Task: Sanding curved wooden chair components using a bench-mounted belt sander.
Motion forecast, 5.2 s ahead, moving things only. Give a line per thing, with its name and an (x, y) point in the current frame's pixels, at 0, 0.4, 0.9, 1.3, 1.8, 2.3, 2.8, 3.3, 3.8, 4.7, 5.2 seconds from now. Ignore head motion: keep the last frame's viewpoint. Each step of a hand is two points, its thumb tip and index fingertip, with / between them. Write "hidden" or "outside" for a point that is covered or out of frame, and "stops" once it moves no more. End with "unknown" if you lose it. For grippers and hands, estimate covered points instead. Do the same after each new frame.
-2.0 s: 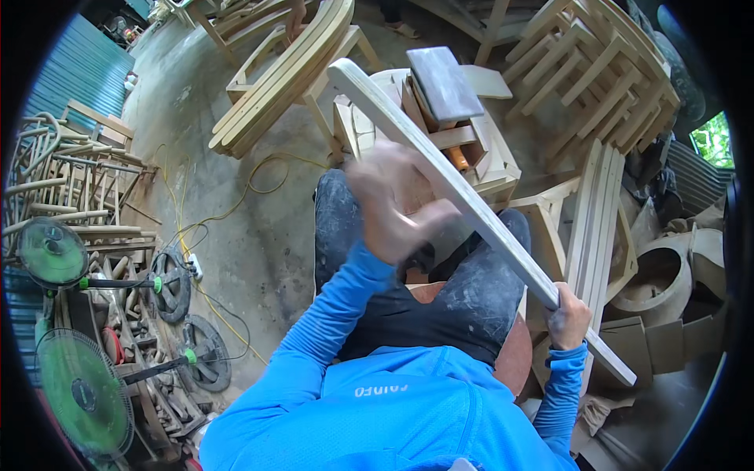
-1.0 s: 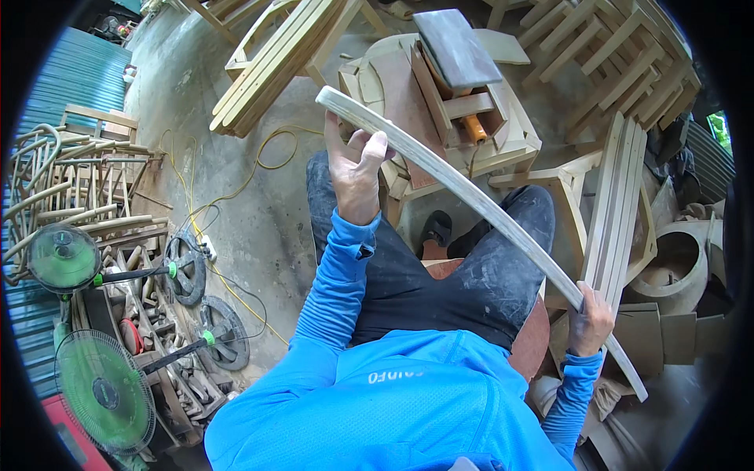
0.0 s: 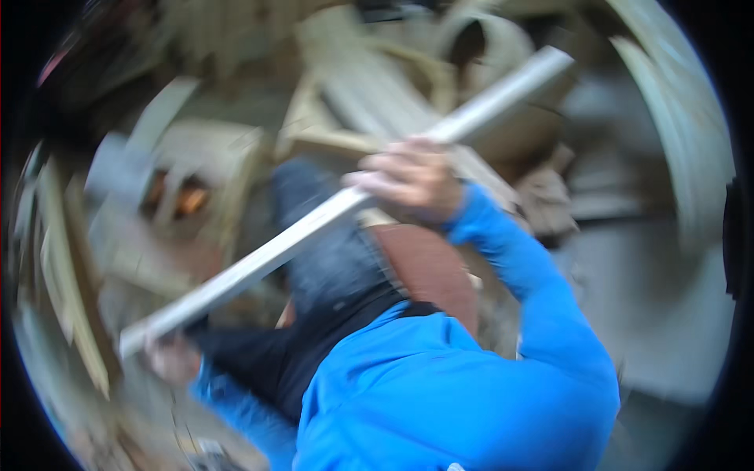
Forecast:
long curved wooden chair slat: (350, 200) (229, 236) (217, 145) (200, 150) (182, 147) (182, 150) (161, 141) (195, 146) outside (232, 155) (162, 159)
left hand: (167, 321)/(151, 320) (117, 217)/(95, 235) (159, 117)/(126, 123) (145, 128)/(121, 130) (123, 130)/(104, 133) (135, 134)/(112, 135) (113, 126)/(98, 130) (138, 122)/(118, 123) unknown
right hand: (383, 190)/(367, 180) (395, 232)/(373, 202) (342, 203)/(313, 160) (315, 201)/(283, 157) (275, 185)/(235, 145) (312, 203)/(274, 152) (245, 173)/(198, 137) (290, 198)/(242, 153) (336, 151)/(341, 33) (408, 227)/(403, 201) (291, 224)/(268, 197)

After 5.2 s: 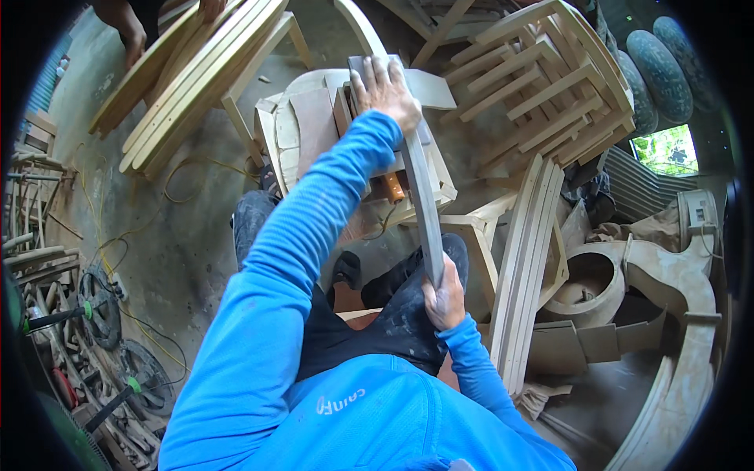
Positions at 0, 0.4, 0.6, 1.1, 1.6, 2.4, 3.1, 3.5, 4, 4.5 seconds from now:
long curved wooden chair slat: (410, 135) (391, 87) (385, 74) (377, 47) (410, 127) (378, 58) (379, 34) (386, 84) (459, 207) (410, 113)
left hand: (409, 98)/(387, 58) (389, 50)/(366, 23) (380, 29)/(363, 12) (379, 23)/(357, 8) (417, 131)/(400, 86) (378, 35)/(376, 26) (368, 27)/(371, 20) (385, 51)/(365, 21) unknown
right hand: (429, 279)/(440, 252) (418, 224)/(431, 192) (409, 184)/(423, 152) (392, 118)/(408, 90) (406, 284)/(424, 257) (399, 137)/(413, 107) (383, 88)/(397, 64) (427, 236)/(440, 207) (459, 396)/(477, 377) (448, 288)/(460, 261)

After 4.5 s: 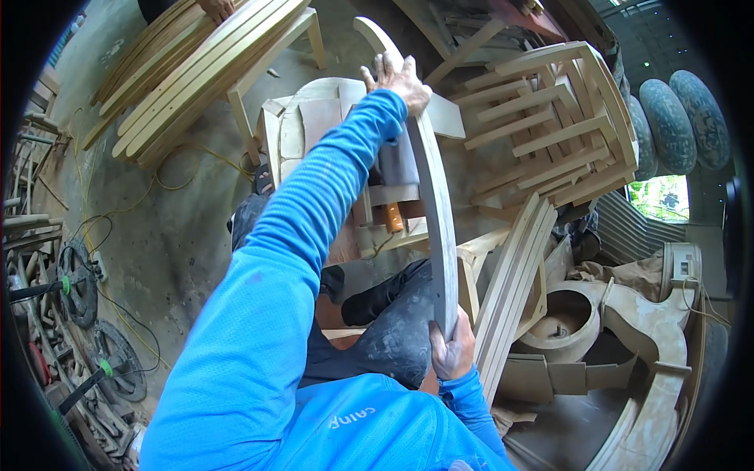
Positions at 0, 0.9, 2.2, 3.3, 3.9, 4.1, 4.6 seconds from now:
long curved wooden chair slat: (426, 147) (408, 73) (395, 5) (479, 221) (470, 209) (541, 233) (482, 273)
left hand: (422, 87)/(405, 56) (392, 39)/(398, 35) (413, 16)/(393, 8) (504, 154)/(497, 107) (502, 203)/(514, 146) (511, 249)/(548, 224) (474, 282)/(497, 289)
right hand: (436, 325)/(451, 301) (417, 178)/(432, 149) (392, 41)/(408, 37) (436, 373)/(426, 322) (431, 344)/(435, 333) (516, 397)/(533, 392) (451, 401)/(459, 377)

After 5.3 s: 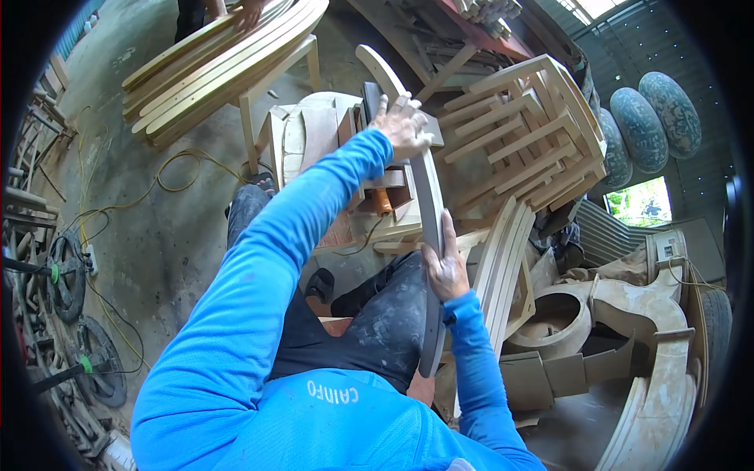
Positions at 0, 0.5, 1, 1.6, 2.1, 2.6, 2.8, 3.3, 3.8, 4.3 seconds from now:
long curved wooden chair slat: (426, 188) (422, 184) (439, 208) (429, 198) (419, 178) (435, 184) (421, 146) (448, 218) (464, 244) (472, 202)
left hand: (430, 141)/(421, 121) (424, 143)/(418, 123) (451, 225)/(448, 197) (442, 215)/(438, 188) (429, 151)/(421, 131) (442, 172)/(435, 149) (411, 98)/(402, 84) (460, 231)/(458, 195) (426, 270)/(428, 225) (388, 257)/(388, 226)
right hand: (428, 251)/(449, 216) (429, 256)/(450, 217) (431, 343)/(460, 309) (428, 337)/(456, 301) (426, 266)/(446, 228) (439, 287)/(464, 247) (425, 193)/(439, 152) (438, 339)/(469, 303) (465, 347)/(463, 330) (482, 334)/(489, 311)

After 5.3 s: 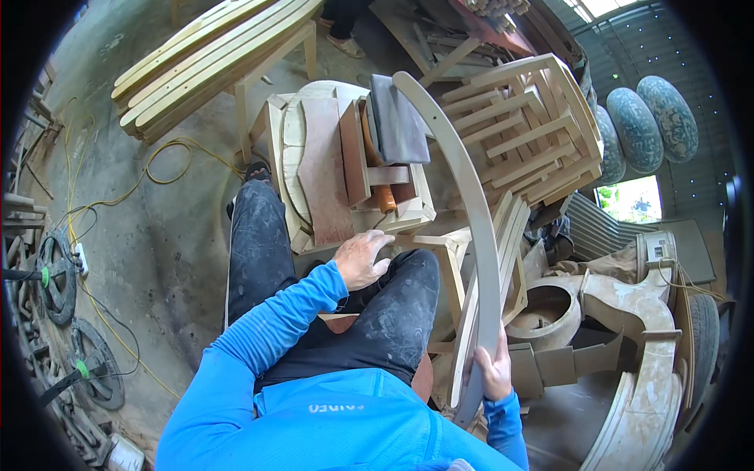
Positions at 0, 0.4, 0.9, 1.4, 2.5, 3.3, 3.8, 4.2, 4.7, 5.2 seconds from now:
long curved wooden chair slat: (478, 212) (453, 179) (441, 182) (514, 259) (437, 124) (503, 217) (418, 104) (491, 232) (528, 219) (405, 106)
left hand: (386, 262)/(389, 238) (386, 263)/(390, 240) (393, 256)/(406, 232) (490, 249)/(509, 236) (437, 102)/(419, 88) (528, 243)/(514, 215) (443, 97)/(428, 95) (508, 224)/(502, 221) (536, 189)/(519, 187) (420, 94)/(416, 85)
right hand: (478, 343)/(494, 310) (456, 221)/(471, 185) (470, 246)/(466, 206) (599, 372)/(623, 382) (499, 177)/(511, 182) (619, 385)/(632, 374) (439, 143)/(449, 135) (560, 407)/(581, 399) (603, 407)/(620, 409) (431, 192)/(424, 177)

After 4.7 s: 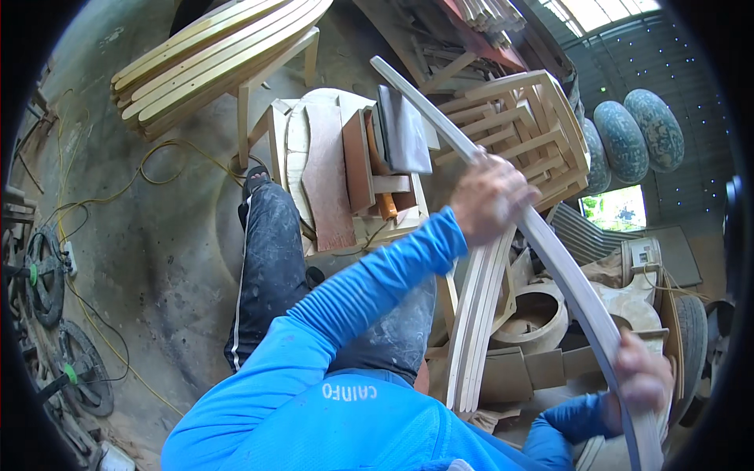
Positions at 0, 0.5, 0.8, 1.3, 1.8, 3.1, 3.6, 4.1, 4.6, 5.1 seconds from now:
long curved wooden chair slat: (530, 224) (412, 117) (454, 187) (500, 279) (472, 220) (433, 169) (446, 236) (455, 259) (380, 230) (351, 270)
left hand: (535, 198)/(518, 196) (423, 105)/(418, 96) (449, 220)/(464, 186) (497, 292)/(513, 288) (475, 255)/(499, 243) (447, 162)/(436, 134) (459, 220)/(459, 194) (437, 199)/(431, 188) (384, 191)/(362, 144) (275, 152)/(232, 102)
right hand: (605, 384)/(620, 384) (439, 199)/(434, 185) (485, 324)/(490, 317) (531, 389)/(528, 360) (476, 328)/(500, 295) (432, 220)/(452, 183) (443, 376)/(468, 348) (450, 413)/(435, 385) (411, 397)/(403, 369) (450, 380)/(439, 361)

